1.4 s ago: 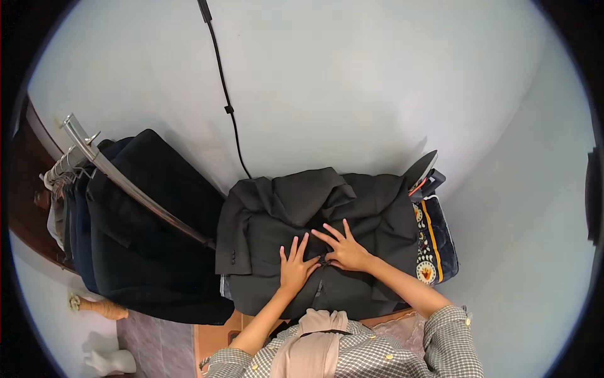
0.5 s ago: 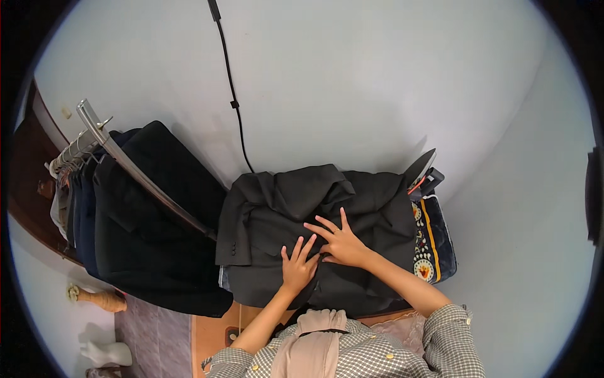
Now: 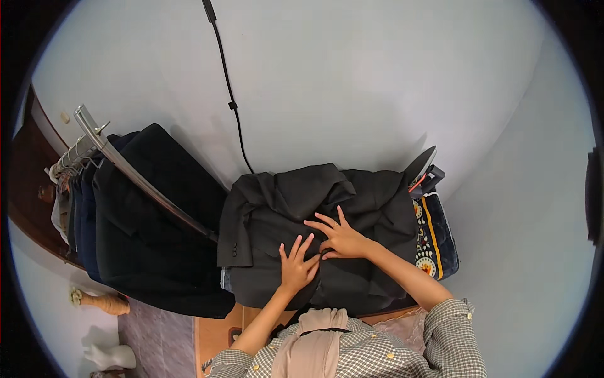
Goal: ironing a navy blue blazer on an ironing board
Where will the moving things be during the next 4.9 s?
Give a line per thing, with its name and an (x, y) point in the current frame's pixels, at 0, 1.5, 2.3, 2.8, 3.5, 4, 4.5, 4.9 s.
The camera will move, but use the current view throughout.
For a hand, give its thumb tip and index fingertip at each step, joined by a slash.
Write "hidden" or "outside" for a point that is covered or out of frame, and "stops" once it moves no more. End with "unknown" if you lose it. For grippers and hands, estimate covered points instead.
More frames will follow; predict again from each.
left hand: (316, 263)/(318, 256) (324, 262)/(320, 258) (322, 260)/(320, 256) (319, 257)/(321, 253) (323, 256)/(321, 253) (323, 258)/(322, 254) (318, 223)/(313, 194) (267, 172)/(261, 160)
right hand: (327, 261)/(325, 252) (333, 256)/(331, 251) (332, 262)/(332, 253) (328, 260)/(328, 252) (337, 254)/(330, 249) (333, 258)/(332, 251) (360, 215)/(364, 200) (368, 180)/(374, 173)

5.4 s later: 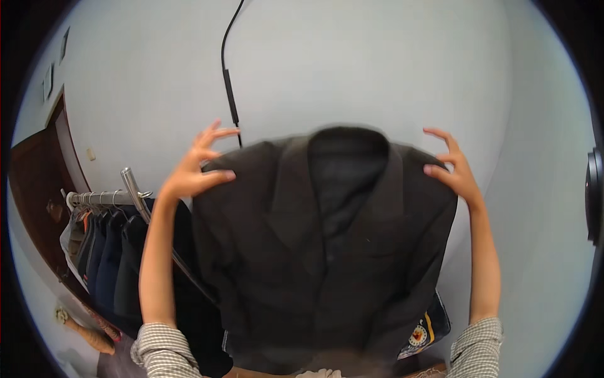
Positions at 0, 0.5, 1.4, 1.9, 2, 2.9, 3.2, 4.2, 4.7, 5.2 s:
dark gray blazer: (326, 260) (489, 370) (413, 203) (374, 223) (376, 218) (349, 236) stops
black hanger with metal hook: hidden hidden hidden hidden hidden hidden hidden (120, 220) (94, 224) (90, 190)
left hand: (231, 179)/(223, 173) (201, 90)/(187, 91) (295, 124)/(279, 109) (303, 191)/(295, 186) (302, 189)/(293, 184) (327, 228)/(320, 194) (256, 197)/(231, 156) (135, 240)/(129, 244) (91, 262)/(87, 262) (83, 276)/(80, 271)
right hand: (426, 173)/(431, 172) (461, 96)/(462, 96) (417, 128)/(420, 124) (380, 179)/(384, 174) (381, 174)/(385, 169) (369, 187)/(375, 167) (317, 139)/(317, 116) (131, 204)/(135, 201) (103, 208)/(89, 206) (124, 207)/(133, 160)

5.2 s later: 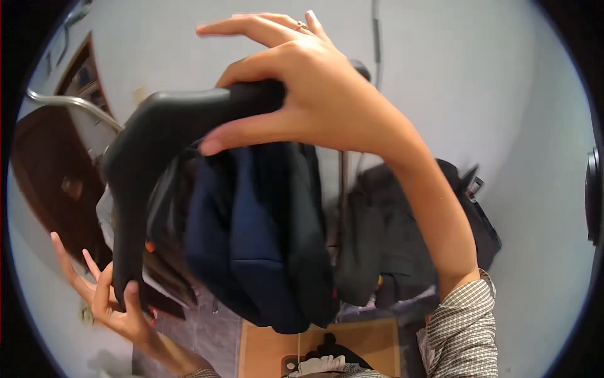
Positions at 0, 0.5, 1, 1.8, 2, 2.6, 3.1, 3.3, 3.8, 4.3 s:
dark gray blazer: (401, 236) (401, 236) (402, 239) (400, 242) (402, 252) (394, 246) (389, 245) (388, 250) (397, 249) (404, 238)
black hanger with metal hook: (142, 137) (525, 192) (485, 203) (439, 185) (432, 181) (429, 168) (418, 166) (415, 185) (434, 162) (450, 153)
left hand: (127, 278)/(119, 264) (466, 202)/(466, 188) (431, 191)/(425, 169) (415, 181)/(412, 167) (431, 189)/(429, 169) (407, 182)/(398, 175) (407, 183)/(400, 174) (389, 189)/(384, 179) (413, 178)/(407, 170) (428, 167)/(423, 154)
right hand: (218, 161)/(231, 88) (538, 210)/(535, 195) (492, 211)/(494, 207) (442, 190)/(444, 185) (428, 188)/(430, 184) (463, 197)/(462, 198) (427, 184)/(434, 179) (457, 190)/(457, 184) (466, 187)/(474, 169) (472, 166)/(473, 156)

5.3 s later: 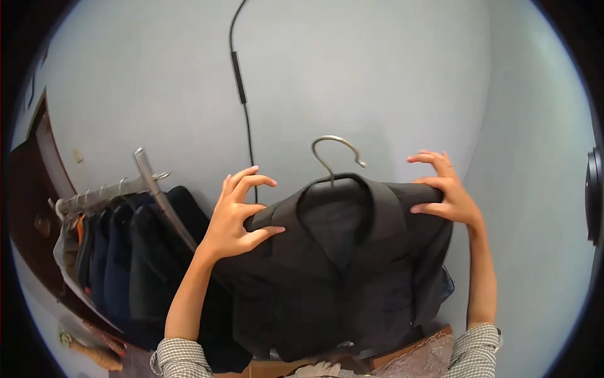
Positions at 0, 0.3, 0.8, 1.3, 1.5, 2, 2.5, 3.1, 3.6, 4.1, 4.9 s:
dark gray blazer: (340, 279) (307, 323) outside hidden hidden (69, 352) (80, 300) (96, 280) (114, 297) (104, 292) (104, 292)
black hanger with metal hook: (335, 194) (303, 259) hidden hidden hidden hidden (56, 243) (77, 217) stops
left hand: (279, 232)/(261, 222) (237, 295)/(210, 280) unknown
right hand: (410, 214)/(411, 196) (404, 256)/(405, 227) outside unknown

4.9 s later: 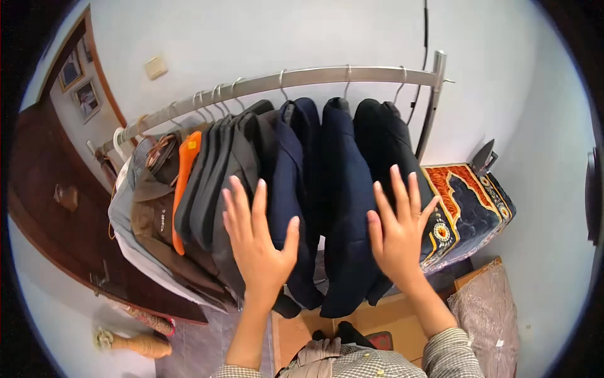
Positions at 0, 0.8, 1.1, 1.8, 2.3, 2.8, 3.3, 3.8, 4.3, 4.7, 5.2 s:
left hand: (291, 220)/(259, 181) (431, 283)/(446, 253) (502, 321)/(521, 307) unknown
right hand: (373, 214)/(380, 187) (489, 309)/(504, 295) outside unknown

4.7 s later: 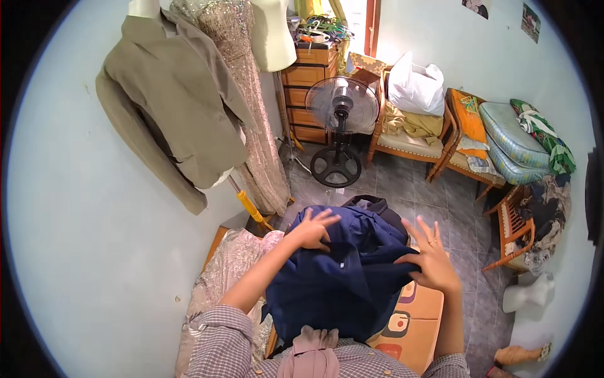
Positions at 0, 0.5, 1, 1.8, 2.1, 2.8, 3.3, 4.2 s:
navy blue blazer: (335, 283) (346, 298) (349, 296) (201, 320) outside outside outside outside
left hand: (323, 254)/(327, 244) (301, 294)/(321, 286) (326, 293)/(331, 284) outside unknown
right hand: (413, 276)/(399, 268) (414, 269)/(408, 261) (411, 264)/(408, 257) (187, 296)/(199, 273) (86, 365)/(91, 354) unknown

